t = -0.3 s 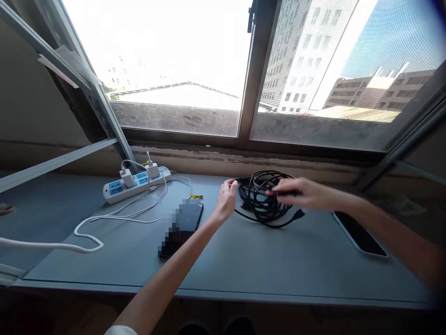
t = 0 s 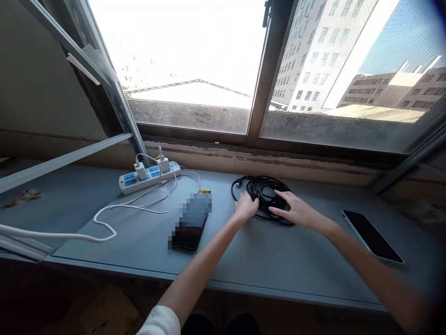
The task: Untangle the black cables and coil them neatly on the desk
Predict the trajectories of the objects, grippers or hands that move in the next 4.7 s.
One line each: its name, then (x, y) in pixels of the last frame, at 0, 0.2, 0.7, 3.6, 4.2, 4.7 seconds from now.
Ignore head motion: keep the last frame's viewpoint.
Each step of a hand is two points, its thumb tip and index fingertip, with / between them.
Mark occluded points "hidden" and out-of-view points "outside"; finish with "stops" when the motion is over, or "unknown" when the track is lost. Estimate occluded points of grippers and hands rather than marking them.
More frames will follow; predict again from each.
black smartphone: (192, 222) (192, 222) (193, 211) (179, 217) stops
thick black cable: (266, 197) (267, 196) (248, 189) (230, 193) (227, 195) (236, 192)
long thin black cable: (263, 194) (265, 193) (244, 190) (309, 175) (265, 192) (300, 164)
left hand: (258, 198)/(252, 192) (258, 204)/(248, 193) (196, 225)/(174, 207) (255, 205)/(245, 200) (246, 190)/(248, 194) (255, 219)/(249, 199)
right hand: (271, 210)/(271, 194) (257, 208)/(256, 196) (245, 205)/(242, 200) (325, 146)/(321, 145) (251, 208)/(256, 183) (311, 139)/(313, 136)

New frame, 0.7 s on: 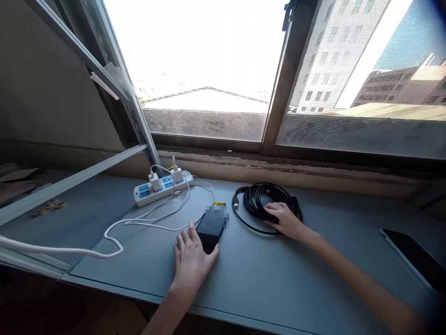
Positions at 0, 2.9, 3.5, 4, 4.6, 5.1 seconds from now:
black smartphone: (210, 229) (195, 235) stops
thick black cable: (270, 205) (253, 211) (251, 214) (258, 210) (269, 213) (287, 217)
long thin black cable: (265, 205) (345, 190) (292, 209) (335, 178) (356, 186) (353, 216)
left hand: (212, 242)/(189, 222) (280, 224)/(266, 215) (270, 206)/(270, 210) (280, 239)/(271, 215) (275, 203)/(275, 189) (371, 148)/(361, 147)
right hand: (265, 220)/(261, 214) (365, 157)/(357, 154) (274, 226)/(277, 196) (349, 150)/(350, 146) (376, 146)/(369, 139) (336, 216)/(320, 167)

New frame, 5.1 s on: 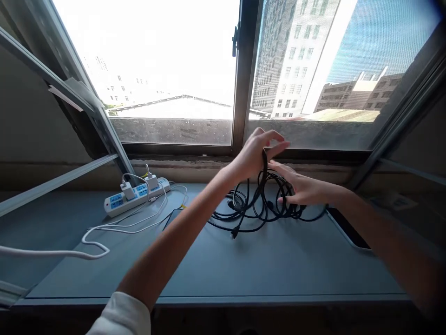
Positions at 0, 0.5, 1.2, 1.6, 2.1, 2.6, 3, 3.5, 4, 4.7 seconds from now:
thick black cable: (240, 205) (228, 213) (223, 211) (218, 198) (228, 193) (230, 196) (236, 198) (240, 250) (233, 250) (221, 252)
long thin black cable: (287, 197) (279, 198) (271, 193) (271, 193) (271, 193) (279, 190) (286, 188) (283, 187) (281, 187) (279, 191)
left hand: (284, 146)/(283, 146) (250, 220)/(254, 196) (236, 219)/(230, 225) (221, 197)/(220, 203) (224, 186)/(222, 192) (229, 180)/(221, 196) (242, 195)/(230, 199) (262, 251)/(257, 231) (238, 282)/(235, 286) (234, 287)/(225, 287)
right hand: (278, 200)/(267, 164) (251, 197)/(237, 197) (243, 220)/(245, 220) (244, 197)/(242, 197) (260, 185)/(258, 191) (292, 170)/(290, 182) (304, 166)/(304, 175) (291, 185)/(295, 170) (278, 215)/(272, 197) (286, 172)/(282, 184)

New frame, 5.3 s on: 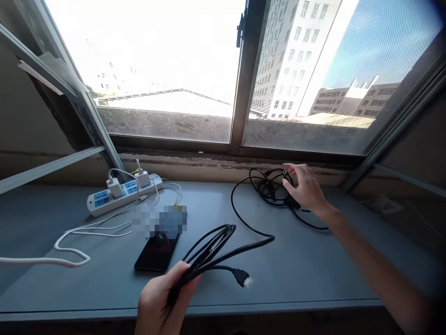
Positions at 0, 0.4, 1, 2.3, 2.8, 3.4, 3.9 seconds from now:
thick black cable: (206, 253) (195, 249) (218, 258) (237, 262) (239, 262) (243, 259) (237, 261)
long thin black cable: (279, 190) (277, 196) (296, 193) (300, 204) stops
left hand: (193, 275)/(195, 274) (180, 263)/(182, 278) (240, 307)/(226, 290) (254, 313)/(241, 293) (282, 234)/(278, 223) (228, 255)/(209, 278) (257, 280)/(244, 300)
right hand: (283, 180)/(284, 167) (266, 179)/(270, 183) (308, 109)/(296, 112) (288, 230)/(288, 243) (294, 232)/(288, 229) (290, 222)/(287, 219) (262, 204)/(266, 205)

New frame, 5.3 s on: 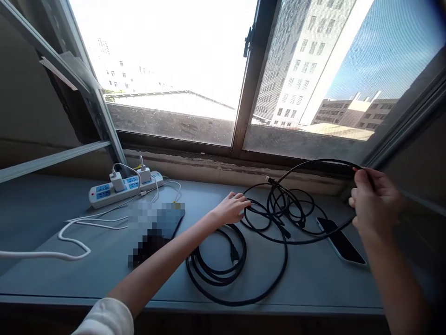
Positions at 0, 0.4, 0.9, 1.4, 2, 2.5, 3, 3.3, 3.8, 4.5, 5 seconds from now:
thick black cable: (230, 259) (233, 259) (240, 263) (231, 265) (233, 261) (225, 242) (232, 237) (271, 243) (326, 236) (220, 169) (215, 209)
short thin black cable: hidden hidden hidden hidden hidden hidden (208, 220) (233, 231) (219, 197) (214, 209) (217, 206)
long thin black cable: (286, 207) (286, 207) (286, 207) (286, 207) (286, 207) (286, 207) (286, 207) (286, 207) (286, 207) (286, 207) (272, 202)
left hand: (243, 215)/(250, 208) (265, 208)/(264, 211) (279, 160)/(289, 153) (219, 228)/(223, 222) outside/(243, 270) (216, 259)/(220, 257) (236, 200)/(244, 208) (242, 203)/(254, 215) (243, 227)/(236, 226) (227, 235)/(226, 224) (248, 244)/(249, 257)
right hand: (354, 172)/(351, 173) (337, 182)/(336, 182) (330, 208)/(311, 209) (273, 239)/(280, 251) (278, 217)/(273, 218) (291, 217)/(289, 218) (246, 256)/(240, 257) (274, 240)/(266, 246) (342, 242)/(311, 223) (215, 180)/(209, 177) (264, 201)/(265, 183)

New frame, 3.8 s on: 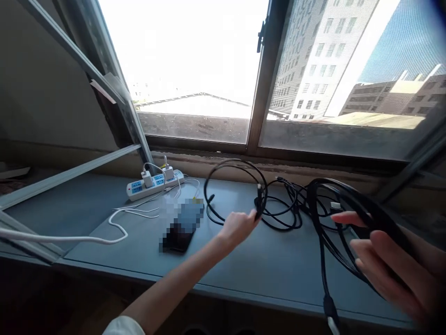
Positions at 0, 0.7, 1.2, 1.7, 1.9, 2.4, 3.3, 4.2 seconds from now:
thick black cable: (352, 233) (238, 165) (231, 205) stops
short thin black cable: (236, 193) (232, 205) stops
long thin black cable: (289, 205) (289, 205) (290, 198) (299, 197) (307, 195) (302, 196) (305, 196) (301, 195)
left hand: (260, 221)/(253, 221) (244, 228)/(243, 218) (265, 237)/(267, 250) (297, 203)/(293, 203) (292, 194)/(291, 209) (274, 186)/(279, 192) (268, 188)/(269, 190) (276, 196)/(252, 175)
right hand: (368, 236)/(333, 218) (232, 175)/(226, 172) (282, 196)/(282, 179) (305, 185)/(300, 185) (334, 180)/(324, 180) (331, 179)/(320, 183) (342, 180)/(333, 176) (329, 181)/(331, 178)

